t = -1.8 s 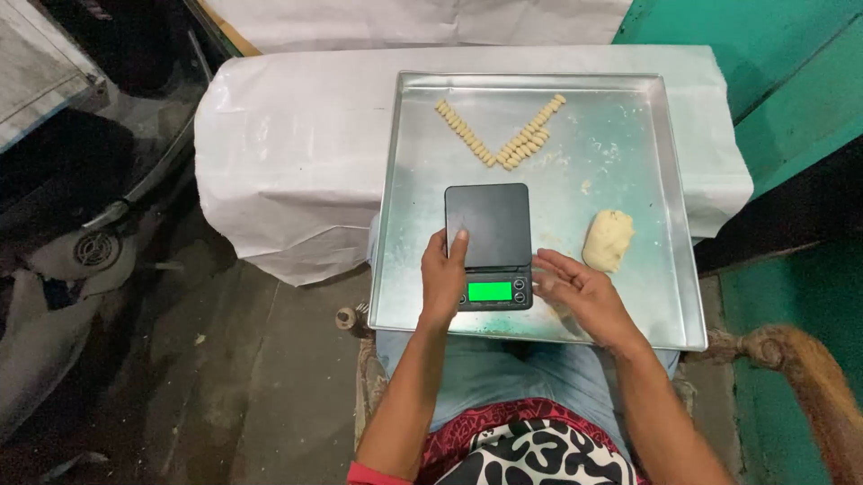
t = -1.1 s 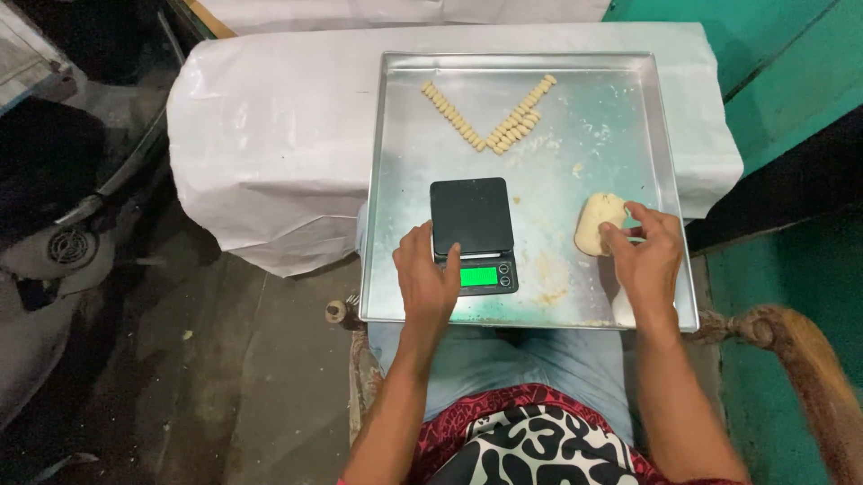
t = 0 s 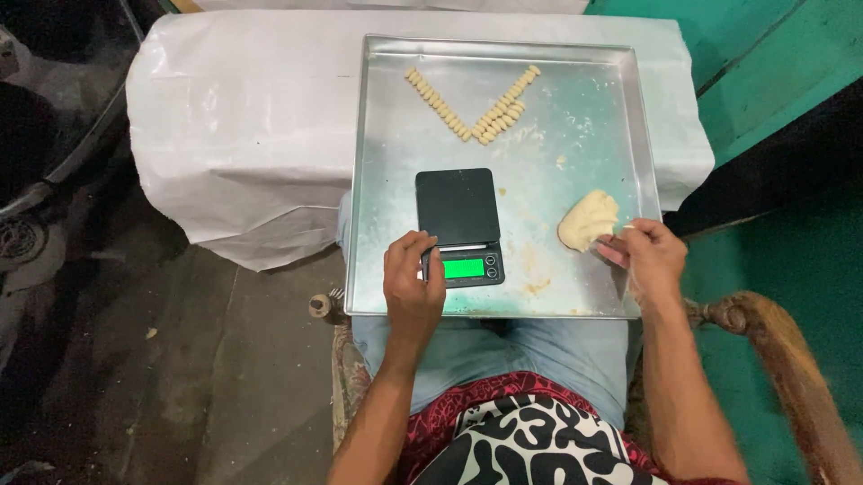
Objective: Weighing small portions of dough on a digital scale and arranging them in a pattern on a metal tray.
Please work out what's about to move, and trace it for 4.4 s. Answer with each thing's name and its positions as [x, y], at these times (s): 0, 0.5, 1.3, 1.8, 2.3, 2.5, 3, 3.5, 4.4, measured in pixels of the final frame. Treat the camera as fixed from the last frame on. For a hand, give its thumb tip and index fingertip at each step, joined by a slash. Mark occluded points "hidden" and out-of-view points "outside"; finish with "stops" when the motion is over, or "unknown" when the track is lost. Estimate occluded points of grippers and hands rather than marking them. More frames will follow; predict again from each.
small dough piece: [620, 229] [490, 220] [469, 220] [473, 228] [487, 257] [487, 258] [486, 257] [490, 264] hidden
left hand: [434, 252]/[435, 242] [436, 253]/[436, 244] [431, 240]/[421, 212] [475, 228]/[471, 220] [483, 256]/[480, 246] [483, 257]/[485, 254] [489, 260]/[488, 245] [486, 259]/[493, 260] [497, 270]/[502, 277]
right hand: [622, 233]/[625, 229] [493, 223]/[495, 211] [500, 250]/[506, 235] [497, 248]/[502, 229] [496, 264]/[495, 248] [495, 267]/[496, 248] [496, 266]/[493, 254] [494, 268]/[495, 250] [489, 275]/[483, 257]

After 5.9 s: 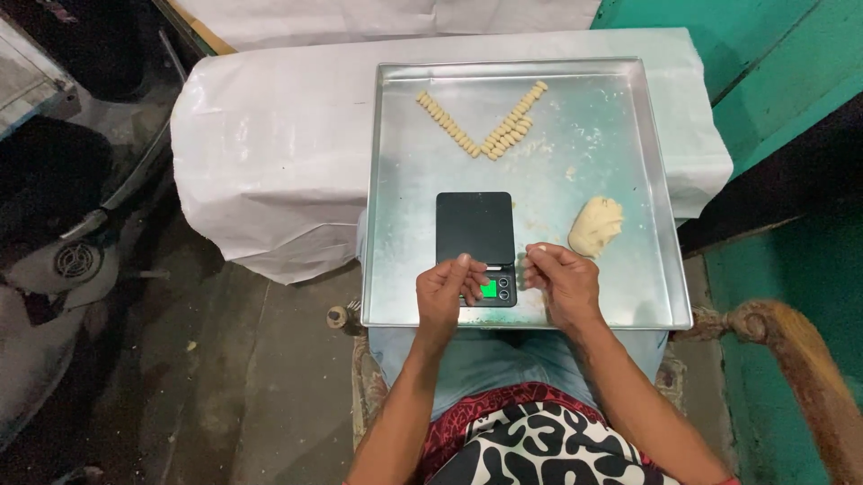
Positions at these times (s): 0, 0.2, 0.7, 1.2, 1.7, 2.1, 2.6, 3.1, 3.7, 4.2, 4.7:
small dough piece: hidden [538, 246] [549, 196] [541, 108] [531, 120] stops
small dough piece: hidden hidden hidden hidden hidden hidden hidden hidden [616, 237] [623, 235] [542, 256]
left hand: [463, 255]/[483, 267] [458, 256]/[478, 266] [441, 267]/[454, 279] [451, 281]/[460, 281] [451, 279]/[458, 288] [432, 269]/[432, 253] [444, 288]/[430, 244] [447, 293]/[427, 242] [428, 266]/[415, 250] [426, 264]/[419, 250] [430, 266]/[427, 254]
right hand: [535, 254]/[531, 244] [535, 250]/[532, 233] [549, 200]/[551, 190] [540, 108]/[544, 108] [538, 108]/[537, 112] [571, 118]/[570, 113] [624, 229]/[638, 212] [606, 233]/[623, 219] [615, 240]/[619, 232] [628, 238]/[633, 231] [545, 259]/[546, 244]

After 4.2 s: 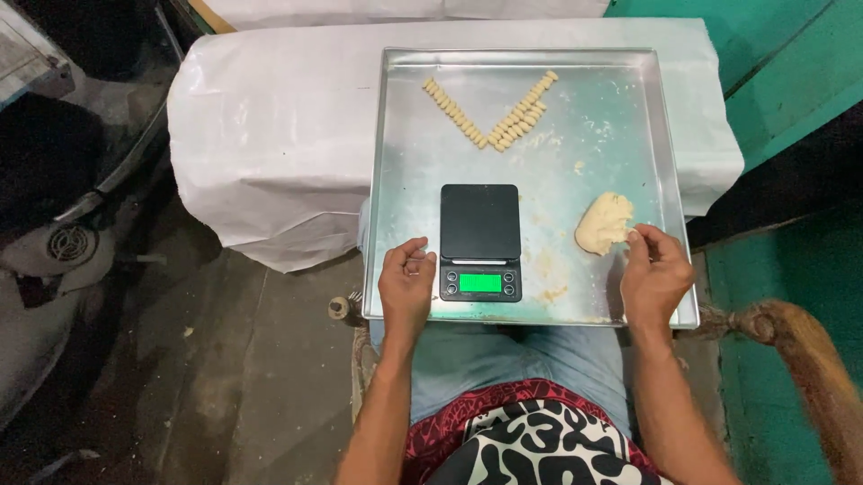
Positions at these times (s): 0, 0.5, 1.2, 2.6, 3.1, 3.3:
small dough piece: [631, 233] [549, 252] [474, 231] [499, 267] stops
left hand: [430, 258]/[423, 244] [434, 260]/[431, 247] [435, 261]/[434, 248] [495, 269]/[500, 260] [499, 274]/[494, 258] [494, 272]/[491, 256]
right hand: [636, 236]/[641, 229] [551, 255]/[553, 240] [528, 233]/[521, 220] [502, 277]/[504, 253] [502, 272]/[499, 262] [504, 276]/[501, 265]

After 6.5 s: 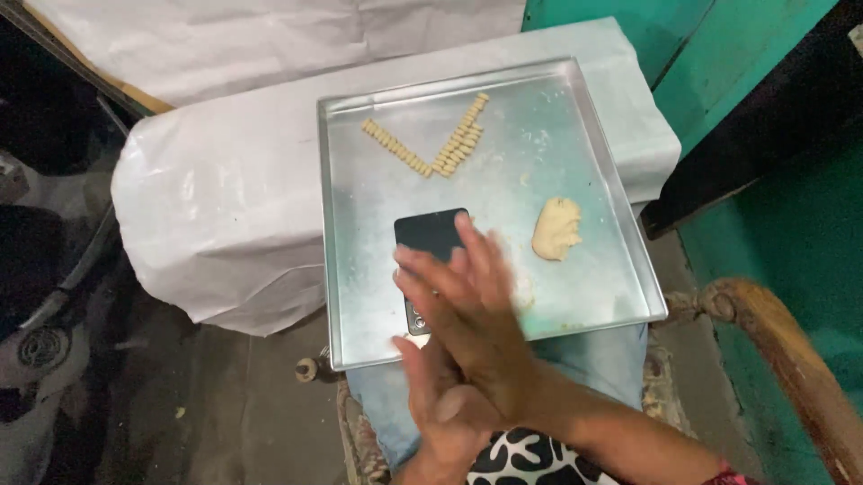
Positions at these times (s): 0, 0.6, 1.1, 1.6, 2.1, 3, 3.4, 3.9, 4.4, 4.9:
small dough piece: hidden hidden [437, 288] [484, 118] stops
small dough piece: hidden hidden hidden hidden hidden hidden [583, 226] [471, 265] [442, 255] [476, 293]
left hand: [408, 335]/[451, 273] [432, 272]/[480, 246] [386, 263]/[435, 230] [386, 312]/[387, 291] [392, 309]/[400, 293] [399, 305]/[411, 295] [396, 306]/[407, 298] [402, 304]/[409, 299] [421, 279]/[416, 268] [472, 294]/[472, 289]
right hand: [449, 364]/[406, 285] [462, 265]/[458, 192] [441, 289]/[437, 272] [493, 116]/[494, 117] [492, 115]/[488, 120] [571, 219]/[582, 205] [591, 225]/[593, 214] [477, 266]/[477, 255] [473, 252]/[464, 247] [476, 297]/[471, 285]

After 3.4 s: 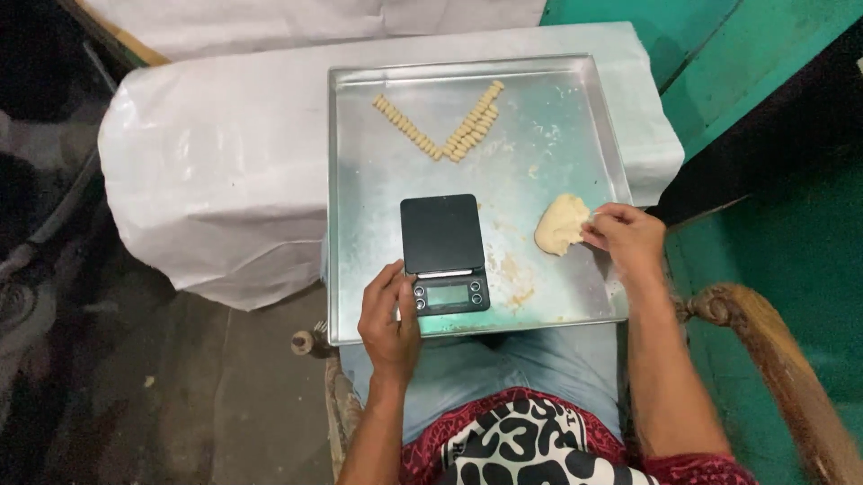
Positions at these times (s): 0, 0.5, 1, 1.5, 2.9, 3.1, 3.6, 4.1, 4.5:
small dough piece: [589, 222] [480, 250] [452, 238] [483, 278] [486, 300] [482, 297] stops
left hand: [405, 285]/[415, 278] [410, 283]/[417, 279] [430, 260]/[425, 249] [480, 279]/[479, 274] [486, 306]/[489, 285] [487, 302]/[484, 287] [474, 295]/[471, 283] [480, 295]/[476, 279] [486, 304]/[481, 281]
right hand: [596, 221]/[598, 211] [484, 252]/[486, 242] [484, 237]/[475, 232] [483, 282]/[478, 271] [487, 299]/[483, 296] [487, 291]/[484, 289] stops

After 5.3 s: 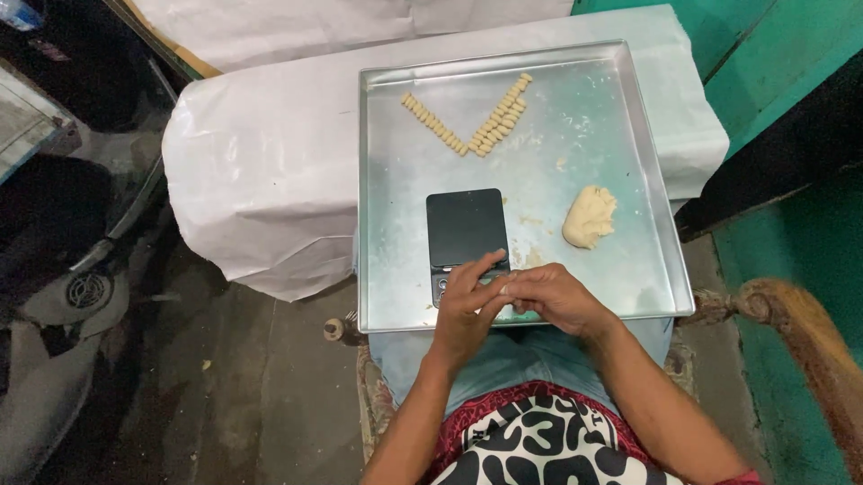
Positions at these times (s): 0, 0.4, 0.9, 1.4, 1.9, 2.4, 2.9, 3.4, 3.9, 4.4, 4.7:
small dough piece: [506, 288] hidden hidden hidden hidden [527, 93] [520, 98] stops
left hand: [511, 294]/[513, 274] [508, 287]/[514, 264] [511, 291]/[512, 275] [487, 285]/[488, 261] [476, 281]/[483, 264] [474, 281]/[479, 266] [474, 281]/[482, 271] [475, 286]/[482, 274] [476, 285]/[486, 275] stops
right hand: [506, 285]/[500, 289] [510, 283]/[501, 281] [507, 288]/[499, 283] [523, 268]/[518, 261] [538, 244]/[536, 232] [534, 91]/[543, 84] [538, 96]/[560, 91] [555, 87]/[557, 93] [599, 208]/[613, 186] [624, 203]/[622, 204] [635, 207]/[633, 208]

